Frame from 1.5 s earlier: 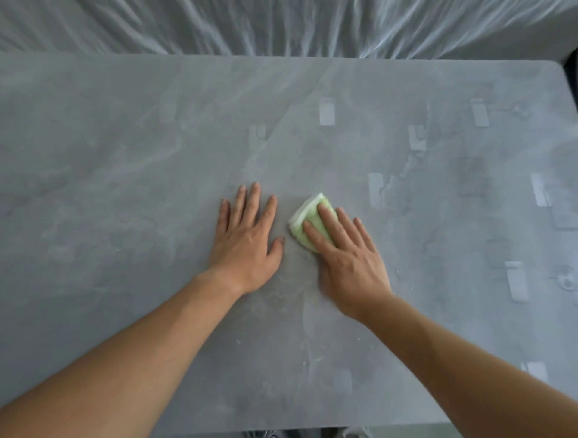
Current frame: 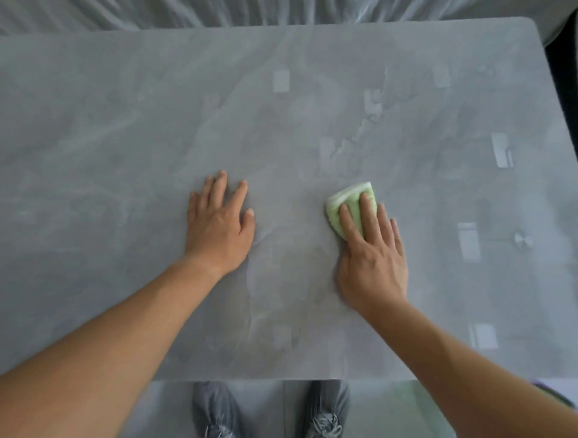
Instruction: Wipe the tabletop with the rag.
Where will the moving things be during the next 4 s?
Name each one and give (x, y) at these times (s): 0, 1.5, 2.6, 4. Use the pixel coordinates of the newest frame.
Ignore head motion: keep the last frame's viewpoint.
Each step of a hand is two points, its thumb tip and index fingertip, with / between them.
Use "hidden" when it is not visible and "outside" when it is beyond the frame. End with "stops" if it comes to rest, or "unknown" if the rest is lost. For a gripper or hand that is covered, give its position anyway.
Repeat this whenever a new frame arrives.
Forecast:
light green rag: (351, 210) (248, 183) (314, 235) (266, 246)
left hand: (248, 211)/(239, 184) (190, 240)/(191, 201) (242, 267)/(238, 226) (195, 274)/(193, 234)
right hand: (351, 253)/(345, 208) (249, 220)/(244, 178) (327, 275)/(314, 231) (267, 289)/(261, 244)

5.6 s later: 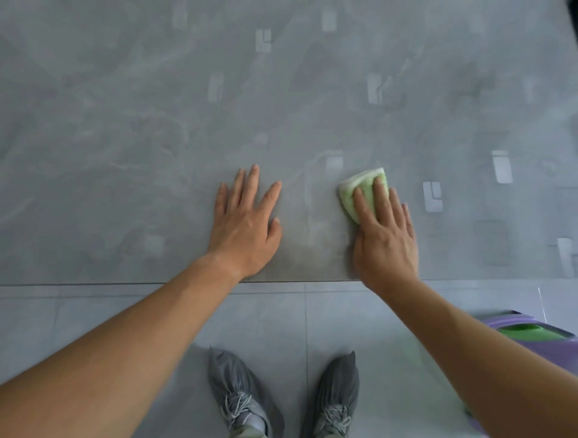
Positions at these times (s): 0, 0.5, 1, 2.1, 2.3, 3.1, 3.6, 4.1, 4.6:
light green rag: (363, 194) (396, 210) (370, 199) (263, 228) (351, 206) (319, 180) (282, 48) outside outside
left hand: (272, 218)/(274, 181) (304, 223)/(299, 186) (307, 207)/(298, 174) (229, 225)/(240, 200) (258, 231)/(262, 200) (254, 191)/(241, 163) (202, 54)/(197, 23) (198, 17)/outside (179, 15)/outside
right hand: (367, 229)/(361, 190) (402, 252)/(393, 208) (384, 243)/(370, 201) (275, 269)/(259, 231) (348, 248)/(347, 203) (331, 221)/(315, 181) (287, 59)/(293, 31) outside outside

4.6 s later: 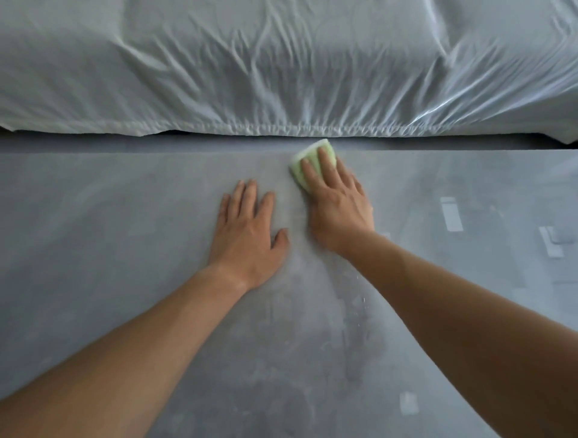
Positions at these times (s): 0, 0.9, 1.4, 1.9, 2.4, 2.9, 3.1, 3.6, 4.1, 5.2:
light green rag: (313, 164) (319, 213) (307, 174) (312, 218) (325, 248) (354, 240) (290, 256) (267, 271) (342, 254) (263, 329)
left hand: (284, 230)/(268, 191) (282, 255)/(265, 212) (274, 270)/(250, 220) (277, 272)/(250, 221) (279, 294)/(259, 244) (269, 306)/(249, 257) (263, 313)/(242, 260) (250, 327)/(228, 275) (255, 342)/(232, 288) (232, 383)/(215, 320)
right hand: (315, 199)/(304, 159) (341, 247)/(314, 211) (312, 213)/(297, 171) (318, 259)/(302, 217) (342, 289)/(318, 247) (359, 284)/(344, 236) (301, 301)/(282, 256) (294, 308)/(260, 273) (350, 297)/(332, 250) (289, 373)/(255, 331)

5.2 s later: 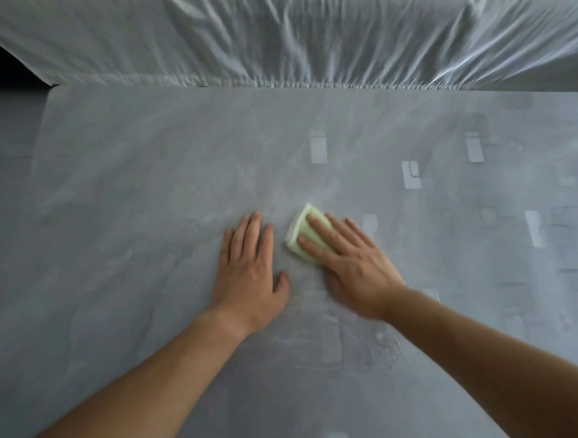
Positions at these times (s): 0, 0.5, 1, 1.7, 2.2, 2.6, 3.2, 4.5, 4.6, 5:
light green rag: (309, 234) (336, 206) (387, 227) (338, 283) (302, 252) (333, 284) (351, 307) (399, 390) (418, 376) (400, 353)
left hand: (284, 274)/(266, 228) (291, 285)/(269, 235) (310, 295)/(288, 247) (291, 318)/(273, 273) (280, 341)/(263, 286) (277, 363)/(259, 306) (306, 363)/(279, 312) (399, 353)/(382, 353) (404, 339)/(392, 329) (402, 333)/(378, 323)
right hand: (332, 269)/(303, 235) (344, 245)/(325, 204) (391, 266)/(378, 223) (350, 324)/(331, 284) (311, 293)/(295, 251) (341, 328)/(324, 281) (361, 350)/(343, 307) (400, 395)/(418, 400) (421, 380)/(433, 385) (395, 393)/(398, 367)

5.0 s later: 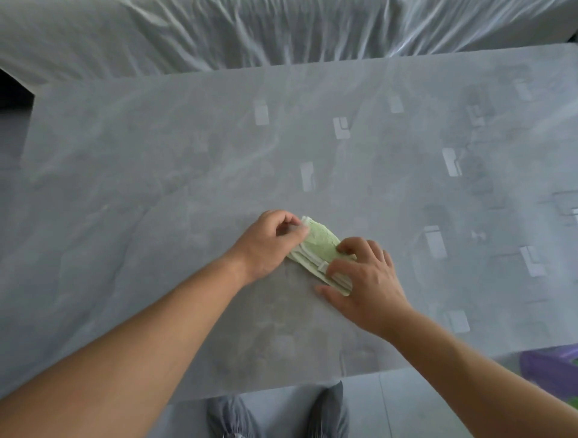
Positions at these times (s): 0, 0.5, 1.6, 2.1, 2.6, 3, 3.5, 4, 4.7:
light green rag: (322, 255) (314, 215) (306, 262) (364, 294) (295, 285) (234, 291) (211, 256) (201, 233) (173, 227)
left hand: (313, 229)/(305, 235) (227, 261)/(217, 233) (223, 308)/(221, 274) (236, 325)/(237, 291) (195, 329)/(193, 292) (149, 308)/(145, 270) (139, 299)/(131, 260) (132, 280)/(121, 240) (114, 233)/(109, 202)
right hand: (321, 288)/(328, 273) (307, 241)/(302, 205) (315, 293)/(298, 258) (366, 324)/(359, 282) (295, 319)/(288, 274) (246, 321)/(226, 287) (214, 284)/(208, 246) (202, 261)/(198, 222) (185, 257)/(166, 224)

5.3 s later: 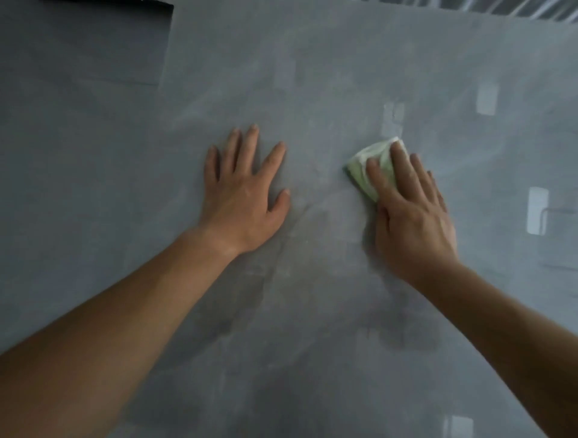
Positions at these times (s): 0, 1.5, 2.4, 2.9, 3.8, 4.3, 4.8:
light green rag: (377, 170) (417, 31) (305, 46) (344, 60) (330, 122) (288, 183) (254, 235)
left hand: (285, 191)/(276, 145) (314, 111)/(296, 57) (275, 110)/(257, 68) (267, 137)/(254, 95) (255, 193)/(244, 149) (233, 232)/(220, 190) (220, 260)/(211, 211)
right hand: (383, 210)/(372, 161) (409, 67)/(413, 16) (318, 82)/(302, 43) (353, 95)/(342, 55) (325, 162)/(322, 110) (291, 226)/(281, 174) (266, 276)/(246, 233)

